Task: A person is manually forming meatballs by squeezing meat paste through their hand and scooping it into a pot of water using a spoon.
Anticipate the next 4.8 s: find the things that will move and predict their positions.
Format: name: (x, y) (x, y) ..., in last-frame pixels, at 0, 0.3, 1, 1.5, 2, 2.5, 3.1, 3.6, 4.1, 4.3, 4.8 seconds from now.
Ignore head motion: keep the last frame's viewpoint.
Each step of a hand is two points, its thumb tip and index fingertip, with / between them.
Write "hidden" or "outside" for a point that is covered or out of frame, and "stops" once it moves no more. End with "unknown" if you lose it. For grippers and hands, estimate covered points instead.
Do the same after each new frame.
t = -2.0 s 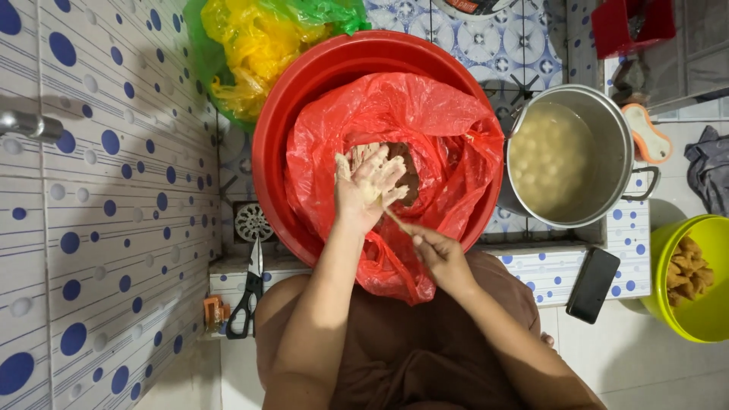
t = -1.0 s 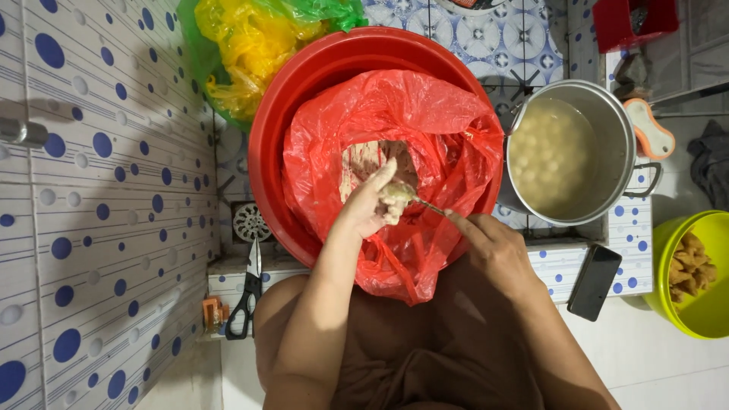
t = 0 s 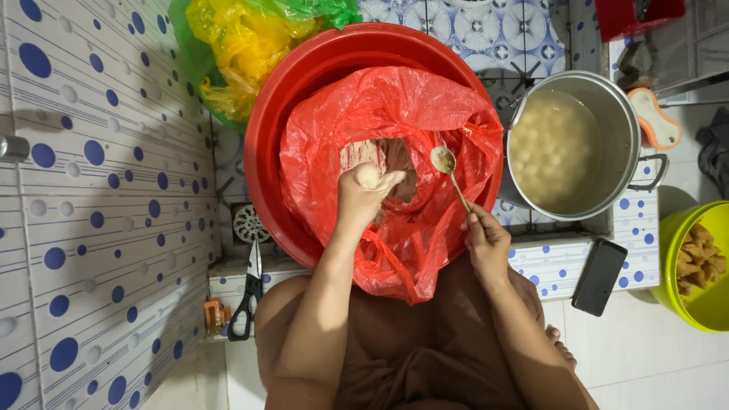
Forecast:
metal spoon: (456, 184) (456, 184) (452, 185) (451, 186) (450, 186) (451, 187) (426, 185) (412, 194) (426, 200) (501, 179) (573, 149)
pale meatball: (367, 175) (369, 176) (373, 177) (375, 178) (380, 178) (377, 176) (384, 180) (380, 179) (405, 181) (486, 153) (562, 129)
left hand: (409, 177)/(380, 190) (386, 162)/(387, 175) (393, 172)/(393, 177) (399, 185)/(387, 182) (413, 183)/(398, 163) (414, 180)/(391, 182) (407, 192)/(393, 176) (402, 186)/(395, 179) (385, 183)/(381, 189) (392, 183)/(390, 145) (392, 184)/(381, 192)
right hand: (473, 216)/(467, 202) (473, 215)/(467, 201) (469, 215)/(464, 202) (468, 216)/(463, 203) (468, 216)/(462, 202) (469, 217)/(462, 203) (455, 221)/(447, 208) (442, 227)/(429, 214) (458, 222)/(449, 217) (524, 212)/(519, 227) (583, 173)/(577, 165)

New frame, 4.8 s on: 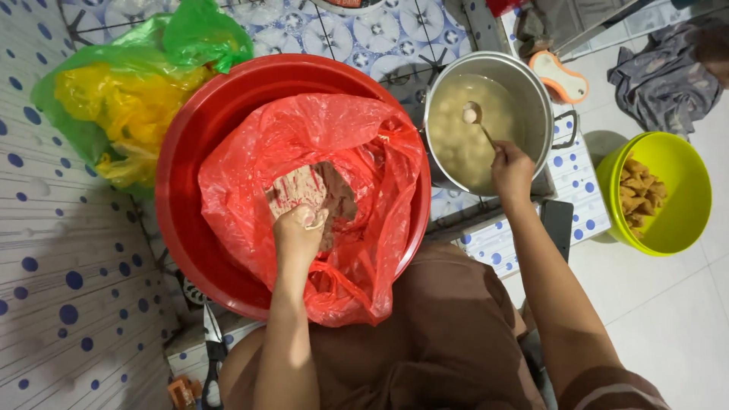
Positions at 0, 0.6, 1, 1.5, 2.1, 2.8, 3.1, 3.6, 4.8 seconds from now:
metal spoon: (484, 131) (479, 141) (488, 133) (358, 218) (370, 218) (351, 236) (344, 247) (355, 207) (327, 241)
left hand: (323, 214)/(314, 225) (322, 213)/(313, 226) (325, 206)/(315, 218) (327, 207)/(294, 187) (299, 196)/(297, 216) (285, 193)/(300, 202) (281, 192)/(290, 186) (253, 195)/(305, 179) (249, 200)/(296, 174)
right hand: (499, 152)/(492, 145) (497, 163)/(490, 154) (504, 164)/(498, 152) (395, 250)/(381, 239) (404, 246)/(391, 238) (386, 266)/(372, 254) (380, 274)/(364, 262) (391, 233)/(374, 221) (366, 259)/(352, 251)

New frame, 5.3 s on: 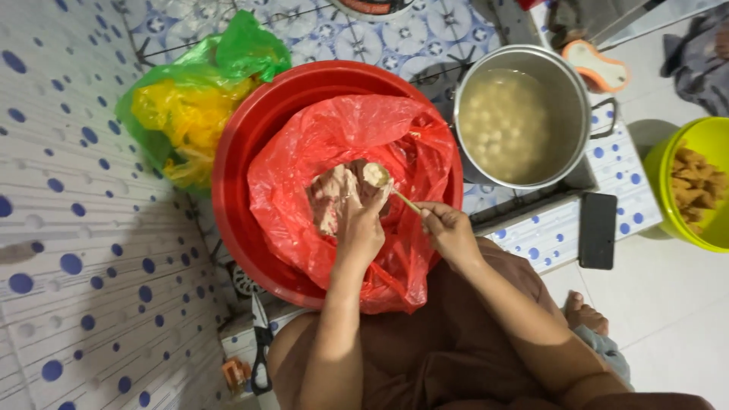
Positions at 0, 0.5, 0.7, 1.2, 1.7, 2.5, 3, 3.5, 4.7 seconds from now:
metal spoon: (398, 194) (402, 194) (404, 188) (382, 209) (400, 178) (412, 176) (380, 214) (373, 223) (372, 226)
left hand: (377, 216)/(391, 190) (354, 211)/(364, 178) (350, 201)/(354, 177) (357, 216)/(383, 222) (365, 221)/(391, 227) (372, 218)/(381, 226) (313, 209)/(308, 171) (315, 209)/(308, 170) (267, 211)/(309, 172)
right hand: (426, 211)/(416, 205) (429, 212)/(419, 206) (431, 209)/(420, 201) (415, 227)/(407, 219) (429, 197)/(423, 190) (437, 199)/(433, 198) (398, 231)/(391, 223) (396, 240)/(387, 234) (405, 244)/(398, 241)

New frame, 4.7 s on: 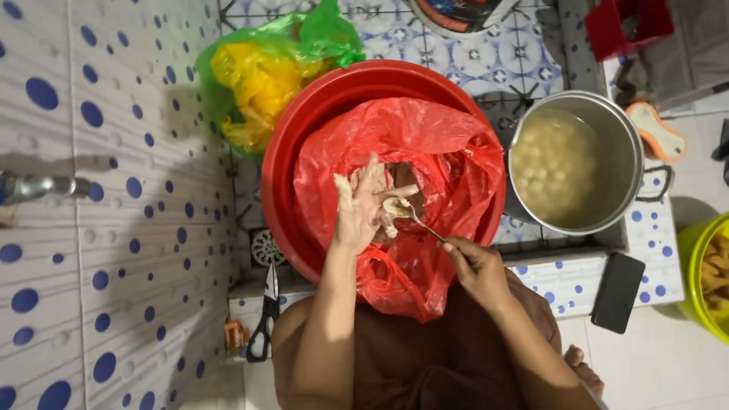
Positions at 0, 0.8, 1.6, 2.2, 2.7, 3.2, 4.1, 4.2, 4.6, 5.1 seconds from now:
metal spoon: (420, 223) (410, 234) (408, 234) (401, 235) (425, 230) (400, 226) (397, 233) (409, 224) (399, 234) (403, 214)
left hand: (329, 181)/(374, 156) (346, 175)/(374, 163) (288, 193)/(360, 150) (310, 183)/(380, 157) (297, 177)/(341, 147) (304, 193)/(320, 151) (298, 195)/(328, 155) (299, 194)/(333, 152) (295, 192)/(336, 152) (299, 192)/(338, 155)
right hand: (449, 248)/(442, 244) (453, 248)/(444, 242) (440, 260)/(433, 251) (436, 254)/(430, 247) (465, 258)/(455, 242) (424, 253)/(418, 253) (421, 263)/(411, 254) (430, 257)/(422, 247) (427, 267)/(416, 256) (421, 244)/(411, 234)

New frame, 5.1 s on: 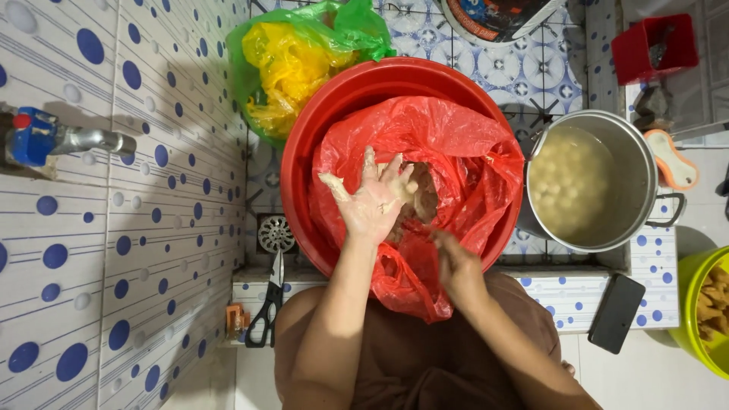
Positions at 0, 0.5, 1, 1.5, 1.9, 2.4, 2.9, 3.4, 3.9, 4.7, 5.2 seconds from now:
metal spoon: (424, 214) (445, 208) (473, 193) (440, 207) (459, 197) (451, 205) (444, 209) (446, 199) (424, 197) (433, 211) (442, 214)
left hand: (322, 181)/(365, 148) (323, 179)/(364, 140) (328, 178)/(363, 140) (351, 175)/(364, 140) (423, 212)/(447, 186) (407, 211)/(423, 180) (408, 215)/(421, 190) (395, 203)/(424, 174) (381, 180)/(383, 157) (427, 192)/(383, 147) (428, 187)/(379, 140)
right hand: (438, 245)/(430, 234) (460, 243)/(449, 242) (487, 233)/(476, 227) (462, 240)/(453, 236) (474, 224)/(464, 224) (467, 230)/(459, 230) (462, 230)/(457, 226) (471, 223)/(464, 224) (451, 227)/(444, 221) (458, 232)/(457, 229) (470, 239)/(467, 232)

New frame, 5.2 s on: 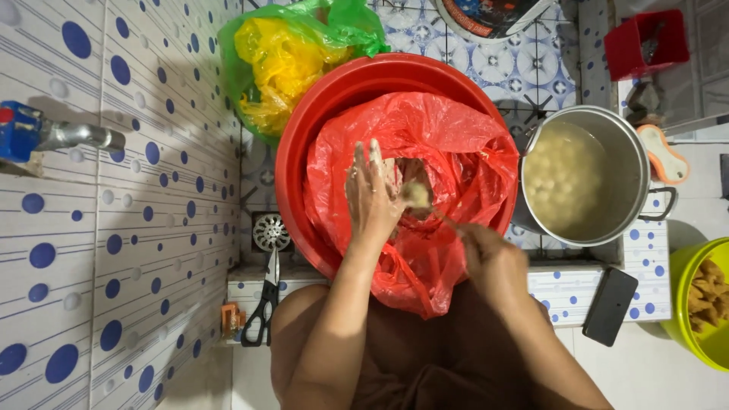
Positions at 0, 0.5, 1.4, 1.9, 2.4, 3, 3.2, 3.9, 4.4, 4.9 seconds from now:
metal spoon: (436, 213) (414, 228) (424, 207) (421, 190) (413, 222) (464, 205) (451, 198) (420, 217) (436, 216) (432, 210)
left hand: (422, 186)/(373, 139) (407, 183)/(413, 161) (389, 174)/(424, 164) (370, 172)/(426, 166) (378, 173)/(400, 158) (413, 181)/(371, 145) (406, 178)/(380, 153) (418, 185)/(371, 148) (384, 164)/(384, 150) (337, 168)/(381, 137)
right hand: (464, 238)/(461, 231) (448, 244)/(447, 240) (444, 234)/(434, 230) (444, 221)/(434, 219) (439, 245)/(432, 255) (495, 242)/(483, 243) (471, 233)/(460, 234) (444, 248)/(437, 243) (459, 248)/(447, 250) (450, 236)/(443, 243)

